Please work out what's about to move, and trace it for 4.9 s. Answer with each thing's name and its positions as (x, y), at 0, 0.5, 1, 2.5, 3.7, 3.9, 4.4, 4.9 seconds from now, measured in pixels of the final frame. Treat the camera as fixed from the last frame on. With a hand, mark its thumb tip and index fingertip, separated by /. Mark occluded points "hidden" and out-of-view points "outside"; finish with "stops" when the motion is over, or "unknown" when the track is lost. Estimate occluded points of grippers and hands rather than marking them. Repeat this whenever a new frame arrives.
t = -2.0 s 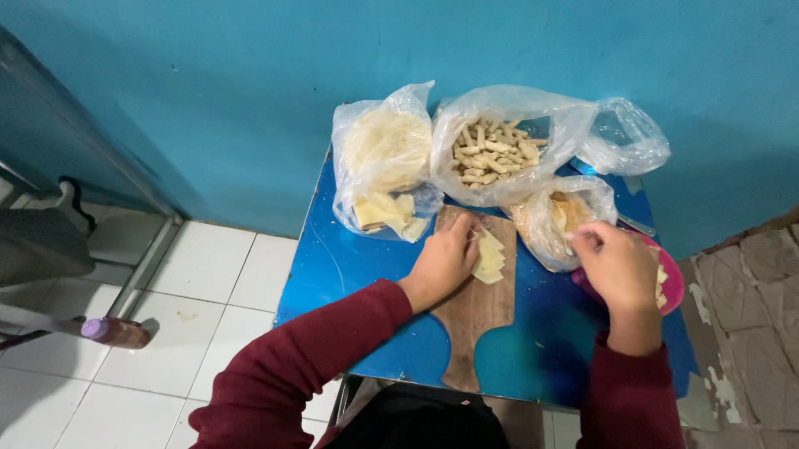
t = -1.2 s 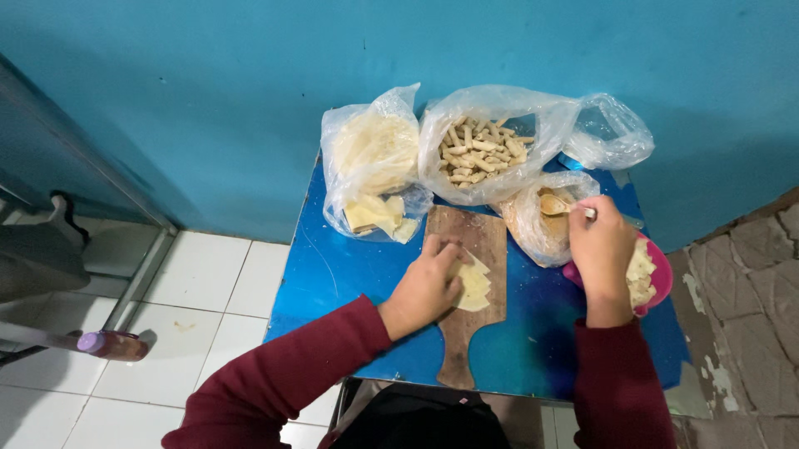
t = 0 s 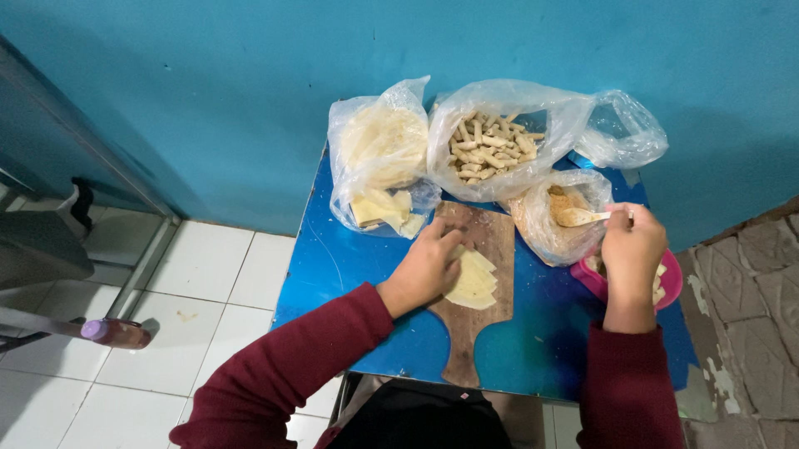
small white plastic spoon: (584, 217) (579, 220) (583, 215) (524, 264) (494, 284) (495, 284) (591, 225) (585, 232)
left hand: (454, 261)/(467, 243) (451, 251)/(450, 235) (457, 239)/(452, 237) (446, 265)/(444, 261) (448, 279)/(442, 277) (452, 276)/(447, 274) (465, 277)/(465, 270) (468, 285)/(473, 273)
right hand: (621, 210)/(611, 208) (608, 210)/(603, 207) (619, 211)/(610, 207) (570, 262)/(556, 261) (533, 292)/(526, 287) (532, 292)/(525, 287) (618, 238)/(614, 224) (492, 305)/(505, 301)

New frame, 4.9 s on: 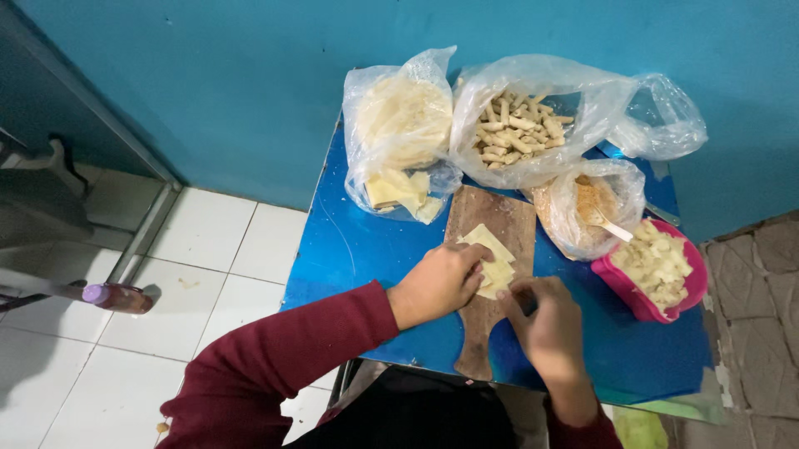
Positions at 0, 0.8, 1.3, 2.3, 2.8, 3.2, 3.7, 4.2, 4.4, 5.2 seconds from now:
pale yellow pastry wrapper: (493, 273) (487, 277) (489, 275) (491, 272) (486, 262) (482, 264) (482, 256) (483, 247) (485, 240) (492, 241)
left hand: (480, 274)/(486, 261) (477, 282)/(482, 278) (475, 296)/(477, 277) (474, 275)/(477, 267) (475, 260)/(472, 254) (473, 269)/(476, 261) (474, 256)/(477, 253) (476, 251)/(476, 249) (475, 254)/(480, 232) (491, 248)/(495, 230)
right hand: (503, 295)/(516, 290) (500, 285)/(514, 271) (496, 283)/(497, 275) (483, 284)/(491, 272) (489, 271)/(500, 259) (484, 274)/(489, 265) (487, 266)/(490, 259) (493, 259)/(485, 251) (493, 258)/(488, 244) (509, 246)/(503, 238)

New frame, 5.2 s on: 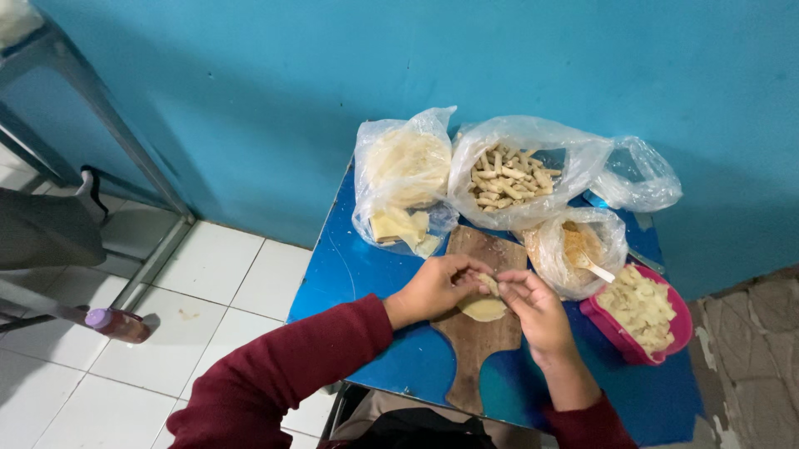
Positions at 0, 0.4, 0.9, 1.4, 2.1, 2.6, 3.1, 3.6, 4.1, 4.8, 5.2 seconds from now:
small white plastic spoon: (597, 269) (597, 269) (597, 269) (597, 269) (597, 269) (588, 255) (590, 256) (597, 251) (586, 256) (601, 252) (592, 257)
left hand: (486, 288)/(490, 271) (486, 282)/(486, 267) (485, 286)/(496, 279) (472, 272)/(475, 254) (453, 263)/(442, 262) (454, 275)/(443, 268) (451, 256)/(439, 257) (436, 272)/(447, 241) (453, 252)/(442, 251) (458, 278)/(452, 273) (460, 278)/(460, 271)
right hand: (504, 287)/(499, 280) (511, 348)/(502, 310) (564, 380)/(523, 338) (543, 388)/(511, 349) (605, 306)/(623, 288) (598, 251)/(598, 246) (622, 257)/(609, 253) (623, 252)/(616, 249) (612, 253)/(603, 248) (640, 255)/(629, 249) (622, 257)/(611, 253)

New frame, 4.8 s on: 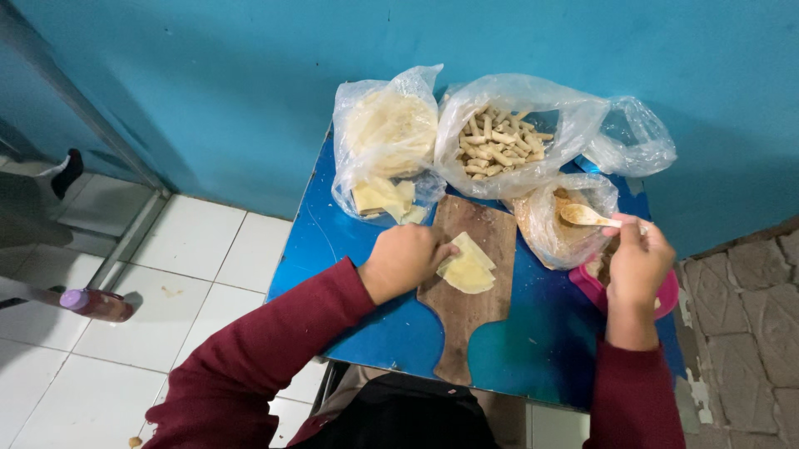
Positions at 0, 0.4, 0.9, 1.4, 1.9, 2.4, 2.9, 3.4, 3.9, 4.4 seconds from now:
small white plastic spoon: (591, 218) (581, 224) (597, 219) (500, 273) (483, 281) (569, 236) stops
left hand: (446, 249)/(440, 243) (448, 249)/(448, 241) (448, 275)/(436, 263) (451, 274)/(438, 261) (455, 260)/(448, 259) (448, 267)/(442, 266) (463, 272)/(461, 268) (464, 276)/(474, 261) (462, 278)/(471, 262) (456, 274)/(460, 272)
right hand: (629, 220)/(618, 215) (611, 223)/(600, 219) (636, 221)/(627, 218) (540, 272)/(528, 268) (505, 313)/(499, 298) (565, 246)/(572, 226) (486, 284)/(493, 277) (486, 275)/(492, 265) (480, 279)/(490, 264) (481, 294)/(473, 280)

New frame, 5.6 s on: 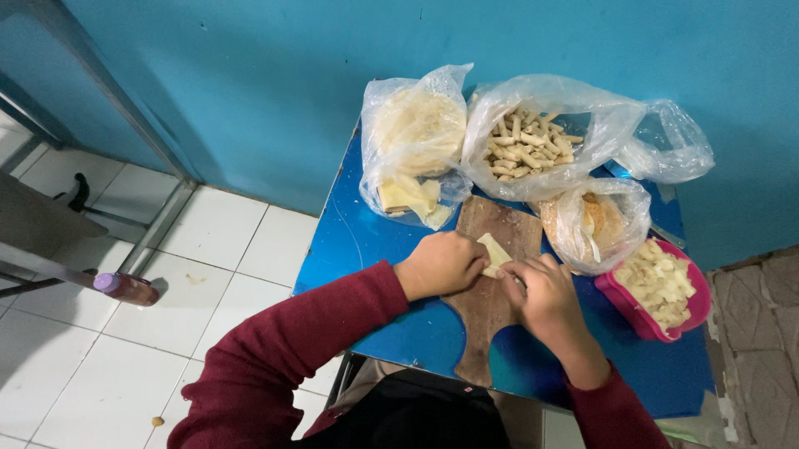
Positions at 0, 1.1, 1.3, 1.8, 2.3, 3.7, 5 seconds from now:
left hand: (484, 263)/(480, 265) (483, 275)/(476, 266) (482, 278)/(478, 272) (487, 286)/(482, 278) (487, 295)/(494, 274) (474, 278)/(478, 272) (488, 285)/(481, 277)
right hand: (500, 278)/(504, 271) (498, 271)/(503, 269) (500, 271)/(503, 268) (501, 271)/(502, 264) (504, 268)/(505, 266) (496, 296)/(497, 277) (493, 290)/(505, 270)

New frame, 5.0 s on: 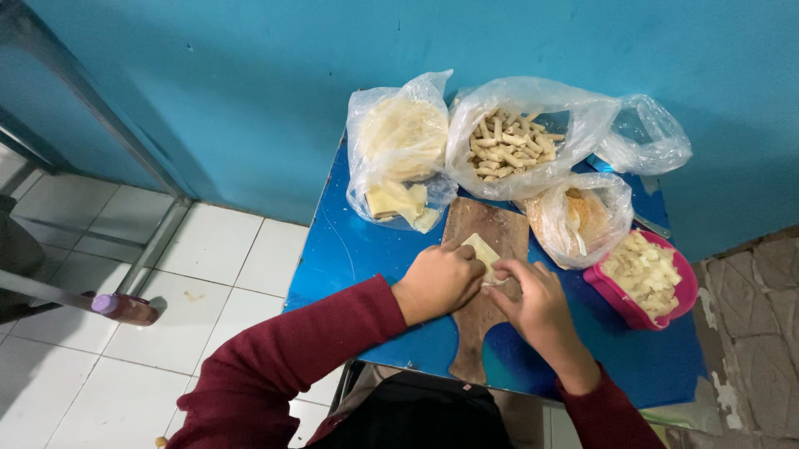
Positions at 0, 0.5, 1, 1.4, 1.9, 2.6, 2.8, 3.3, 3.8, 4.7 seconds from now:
pale yellow pastry wrapper: (489, 269) (482, 261) (481, 263) (484, 262) (480, 261) (477, 257) (478, 253) (479, 241) (506, 235) hidden
left hand: (481, 285)/(474, 277) (475, 261)/(465, 262) (473, 274)/(469, 265) (469, 264)/(471, 262) (468, 272)/(472, 261) (467, 260)/(464, 256) (470, 256)/(469, 250) (466, 258)/(466, 237) (463, 260)/(466, 255) (463, 263)/(450, 244)
right hand: (486, 289)/(497, 269) (485, 277)/(495, 272) (486, 276)/(487, 271) (489, 267)/(490, 265) (486, 272)/(490, 266) (481, 264)/(485, 259) (485, 257)/(484, 250) (491, 248)/(489, 233) (518, 228)/(512, 226) (580, 251)/(589, 234)

